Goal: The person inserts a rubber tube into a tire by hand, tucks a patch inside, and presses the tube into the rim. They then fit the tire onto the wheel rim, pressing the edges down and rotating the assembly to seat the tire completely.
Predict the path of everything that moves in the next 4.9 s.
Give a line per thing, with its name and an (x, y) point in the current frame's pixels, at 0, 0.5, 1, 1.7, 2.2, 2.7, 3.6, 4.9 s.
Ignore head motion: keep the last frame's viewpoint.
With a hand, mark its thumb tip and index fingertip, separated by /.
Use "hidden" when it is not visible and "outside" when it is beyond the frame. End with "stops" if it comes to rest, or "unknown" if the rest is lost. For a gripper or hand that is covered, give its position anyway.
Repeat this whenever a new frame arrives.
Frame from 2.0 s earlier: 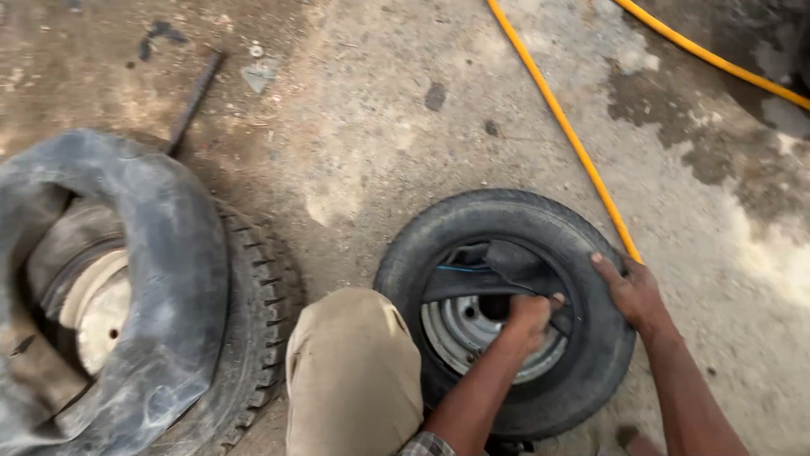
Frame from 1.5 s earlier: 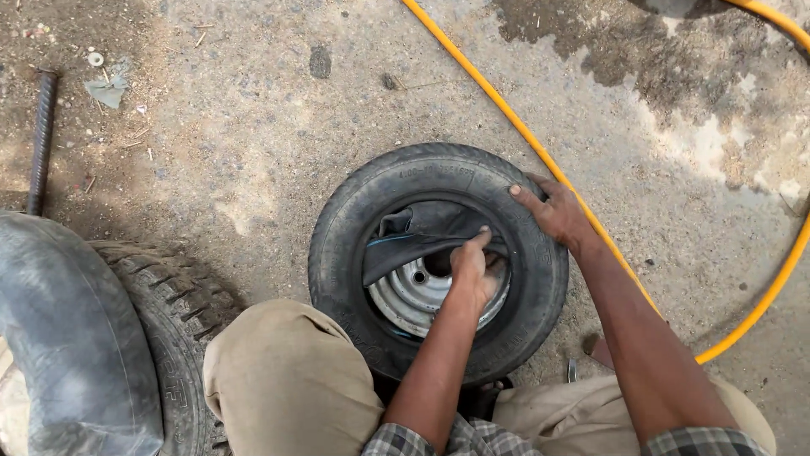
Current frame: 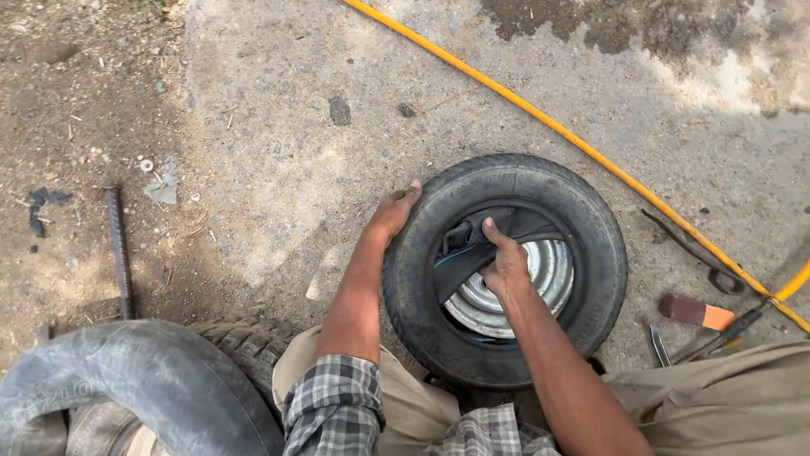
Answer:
black rubber inner tube: (487, 241) (489, 232) (500, 221) (498, 220) (495, 225) (499, 223) (512, 218) (512, 218)
left hand: (419, 182)/(410, 195) (425, 176)/(419, 191) (436, 184)/(414, 191) (437, 180)/(416, 188) (437, 181)/(419, 193) (436, 180)/(421, 193) (498, 223)/(490, 212) (498, 323)/(506, 291)
right hand: (488, 220)/(487, 219) (479, 221)/(492, 225) (480, 221)/(493, 229) (480, 212)/(464, 209) (462, 237)/(455, 251) (457, 239)/(445, 248) (585, 222)/(590, 220) (603, 345)/(579, 343)

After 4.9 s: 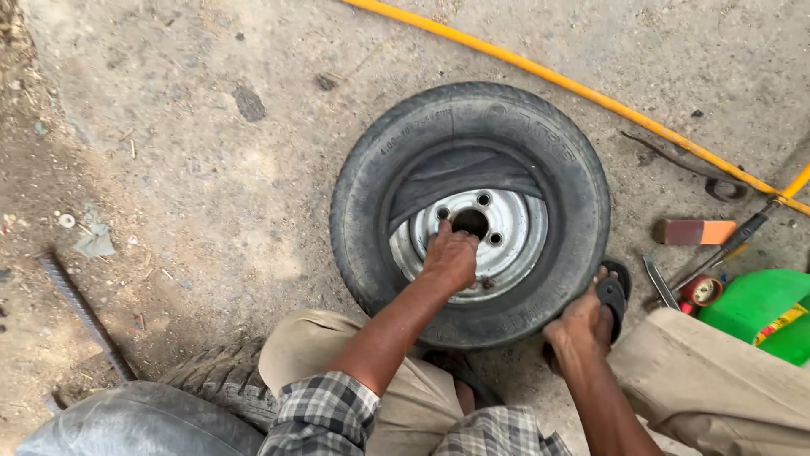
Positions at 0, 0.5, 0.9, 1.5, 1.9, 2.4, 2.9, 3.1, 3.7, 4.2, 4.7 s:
small black tire: (471, 215) (453, 211) (453, 212) (456, 223) (458, 221) (460, 225) (450, 227) (451, 226) (449, 227) (439, 199) (446, 199)
black rubber inner tube: (462, 174) (462, 174) (462, 174) (462, 174) (438, 182) (437, 180) (445, 169) (450, 163) (453, 161) (424, 141) (446, 135)
silver wheel rim: (470, 232) (454, 227) (456, 218) (465, 221) (458, 231) (463, 231) (463, 231) (463, 231) (463, 231) (450, 212) (456, 216)
left hand: (467, 279)/(469, 243) (460, 276)/(462, 243) (462, 267)/(460, 236) (459, 235)/(463, 228) (445, 197)/(452, 192) (439, 182)/(454, 175) (439, 156)/(445, 141) (430, 155)/(448, 144) (431, 153)/(450, 137) (421, 138)/(443, 121) (424, 120)/(451, 115)
right hand: (579, 267)/(557, 267) (584, 257)/(562, 259) (506, 205)/(502, 202) (455, 91)/(468, 66) (413, 93)/(432, 91) (402, 99)/(430, 101) (406, 103)/(424, 85) (404, 99)/(423, 82) (418, 105)/(432, 85) (457, 232)/(473, 184) (478, 211)/(502, 168)

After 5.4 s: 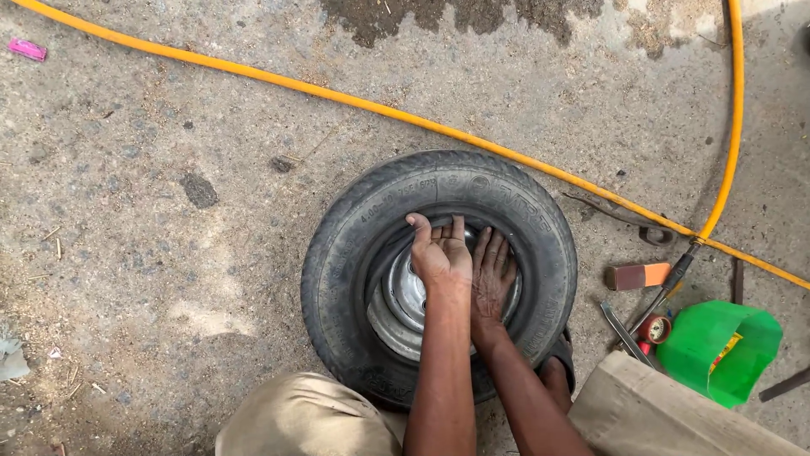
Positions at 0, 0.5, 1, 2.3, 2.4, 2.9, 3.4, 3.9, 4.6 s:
black rubber inner tube: (437, 223) (437, 221) (442, 223) (428, 213) (421, 213) (427, 216) (428, 214) (420, 221) (417, 212)
left hand: (407, 217)/(430, 206) (405, 216)/(426, 206) (406, 225)/(424, 212) (407, 212)/(437, 201) (405, 213)/(434, 203) (403, 219)/(430, 212) (416, 223)/(423, 217) (412, 226)/(414, 218) (414, 222)/(415, 217)
right hand: (458, 264)/(488, 230) (452, 276)/(493, 238) (457, 270)/(495, 232) (446, 269)/(489, 220) (443, 269)/(488, 218) (440, 264)/(487, 218) (443, 255)/(487, 212) (445, 254)/(487, 215) (440, 246)/(476, 209)

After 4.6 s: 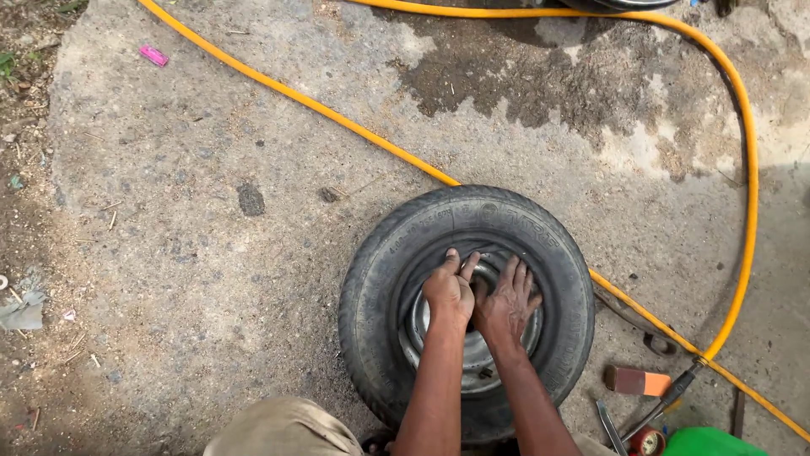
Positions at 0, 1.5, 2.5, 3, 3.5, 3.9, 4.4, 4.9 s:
small black tire: (466, 315) (474, 295) (493, 284) (498, 292) (486, 288) (493, 289) (492, 290) (479, 281)
silver wheel rim: (470, 322) (482, 301) (506, 312) (506, 312) (506, 312) (506, 312) (506, 312) (485, 298)
left hand: (456, 252)/(456, 250) (432, 240)/(450, 244) (379, 226)/(370, 230) (378, 228)/(372, 231) (381, 203)/(373, 210) (393, 208)/(383, 214) (396, 214)/(384, 221) (472, 270)/(464, 245)
right hand: (475, 280)/(516, 254) (454, 268)/(485, 235) (420, 271)/(419, 265) (430, 267)/(418, 264) (441, 276)/(434, 264) (442, 267)/(426, 255) (441, 271)/(418, 241) (494, 211)/(521, 161)

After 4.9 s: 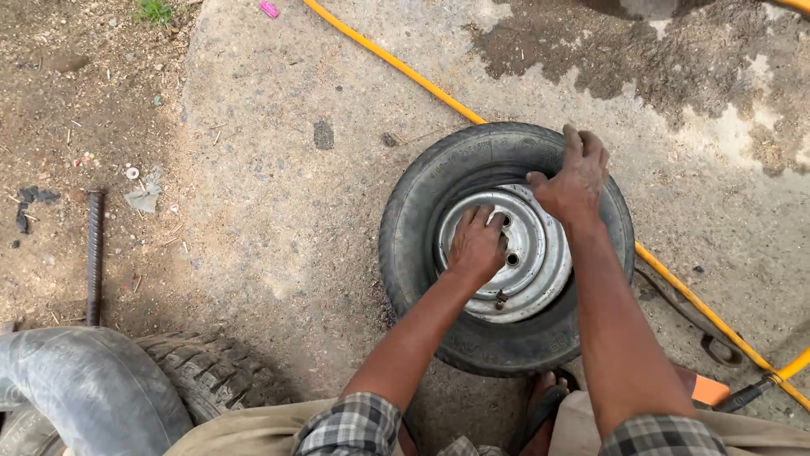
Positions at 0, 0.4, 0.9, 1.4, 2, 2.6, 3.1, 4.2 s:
silver wheel rim: (504, 251) (490, 250) (488, 250) (490, 253) (490, 244) stops
left hand: (501, 238)/(497, 213) (523, 216)/(482, 185) (480, 188)/(487, 181) (461, 188)/(487, 184) (461, 197)/(483, 179) (462, 204)/(485, 182) (465, 213)/(482, 181) (446, 208)/(476, 197)
right hand: (531, 183)/(564, 135) (533, 203)/(544, 120) (537, 201)/(545, 124) (517, 210)/(519, 180) (499, 220)/(504, 181) (501, 215)/(507, 178) (494, 213)/(508, 178) (497, 208)/(507, 180)

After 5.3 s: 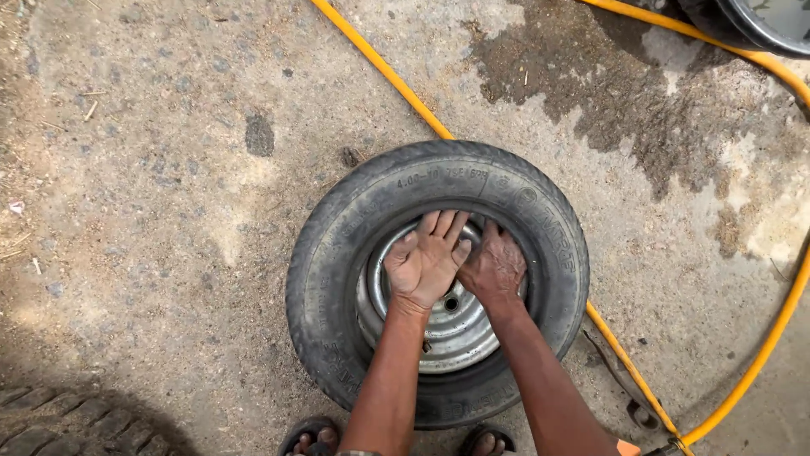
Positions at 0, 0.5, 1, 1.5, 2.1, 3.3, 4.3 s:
left hand: (410, 240)/(441, 209) (417, 228)/(446, 198) (419, 235)/(448, 195) (399, 229)/(425, 198) (395, 224)/(415, 208) (394, 224)/(412, 202) (388, 217)/(418, 188)
right hand: (461, 246)/(488, 209) (461, 245)/(478, 210) (454, 239)/(474, 206) (460, 236)/(469, 209) (450, 229)/(470, 205) (445, 225)/(457, 193) (426, 227)/(438, 182)

